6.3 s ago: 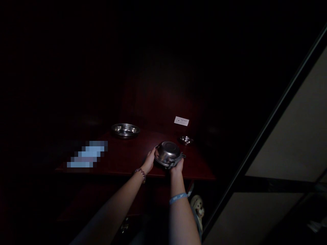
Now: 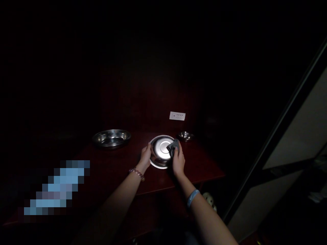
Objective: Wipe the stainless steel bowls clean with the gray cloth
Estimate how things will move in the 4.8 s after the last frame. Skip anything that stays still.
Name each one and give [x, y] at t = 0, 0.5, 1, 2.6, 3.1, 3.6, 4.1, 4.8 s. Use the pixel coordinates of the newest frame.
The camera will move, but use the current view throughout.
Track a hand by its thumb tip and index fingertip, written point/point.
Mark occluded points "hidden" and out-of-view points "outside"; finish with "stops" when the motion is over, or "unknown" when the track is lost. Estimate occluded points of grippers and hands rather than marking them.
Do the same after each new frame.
deep stainless steel bowl: [162, 151] [164, 147] [164, 147] [160, 143] [166, 145] [172, 143] [167, 142] [160, 141]
gray cloth: [173, 147] [174, 143] [172, 144] [170, 140] [180, 148] [188, 143] [187, 139] [183, 140]
left hand: [152, 141]/[153, 148] [152, 139]/[155, 146] [152, 138]/[155, 145] [146, 142]/[153, 140] [149, 141]/[154, 139] [156, 142]/[163, 141] [158, 142]/[172, 149] [155, 144]/[158, 142]
right hand: [177, 148]/[179, 142] [177, 145]/[179, 137] [174, 146]/[177, 136] [174, 143]/[176, 134] [181, 144]/[178, 143] [189, 142]/[186, 139] [189, 143]/[190, 139] [186, 141]/[183, 138]

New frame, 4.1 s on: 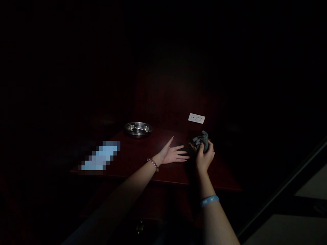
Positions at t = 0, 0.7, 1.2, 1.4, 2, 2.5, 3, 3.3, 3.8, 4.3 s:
deep stainless steel bowl: [182, 140] [176, 137] [179, 142] [181, 145] [183, 149] [185, 152] [185, 154] [185, 155] [185, 152] [183, 146]
gray cloth: [202, 140] [198, 140] [208, 146] [202, 143] [189, 146] [193, 147] [196, 148] [198, 149] [198, 150] [197, 152]
left hand: [174, 138]/[186, 148] [171, 139]/[174, 138] [172, 142]/[175, 142] [173, 141]/[178, 142] [175, 140]/[180, 143] [178, 141]/[182, 145] [179, 143]/[183, 146] [179, 143]/[183, 148] [178, 141]/[183, 145] [174, 138]/[178, 139]
right hand: [203, 144]/[205, 141] [200, 142]/[198, 139] [211, 149]/[212, 147] [202, 145]/[204, 143] [190, 151]/[189, 144] [190, 154]/[184, 144] [192, 154]/[186, 143] [194, 155]/[190, 144] [194, 154]/[192, 146] [188, 155]/[187, 148]

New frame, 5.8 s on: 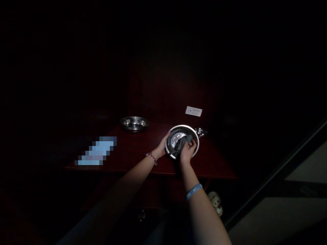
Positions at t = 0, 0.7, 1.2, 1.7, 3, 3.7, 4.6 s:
deep stainless steel bowl: [182, 142] [186, 146] [183, 143] [177, 138] [174, 132] [178, 135] [183, 134]
gray cloth: [184, 143] [178, 142] [172, 145] [169, 147] [181, 142] [178, 150] [180, 148]
left hand: [171, 133]/[178, 135] [175, 135]/[181, 138] [172, 133]/[176, 137] [164, 130]/[169, 130] [159, 129]/[165, 127] [164, 129]/[169, 129] [178, 140]/[177, 141]
right hand: [187, 143]/[193, 138] [182, 140]/[187, 134] [174, 145]/[173, 138] [170, 149]/[167, 143] [183, 138]/[184, 136] [179, 144]/[178, 145] [181, 144]/[180, 144]

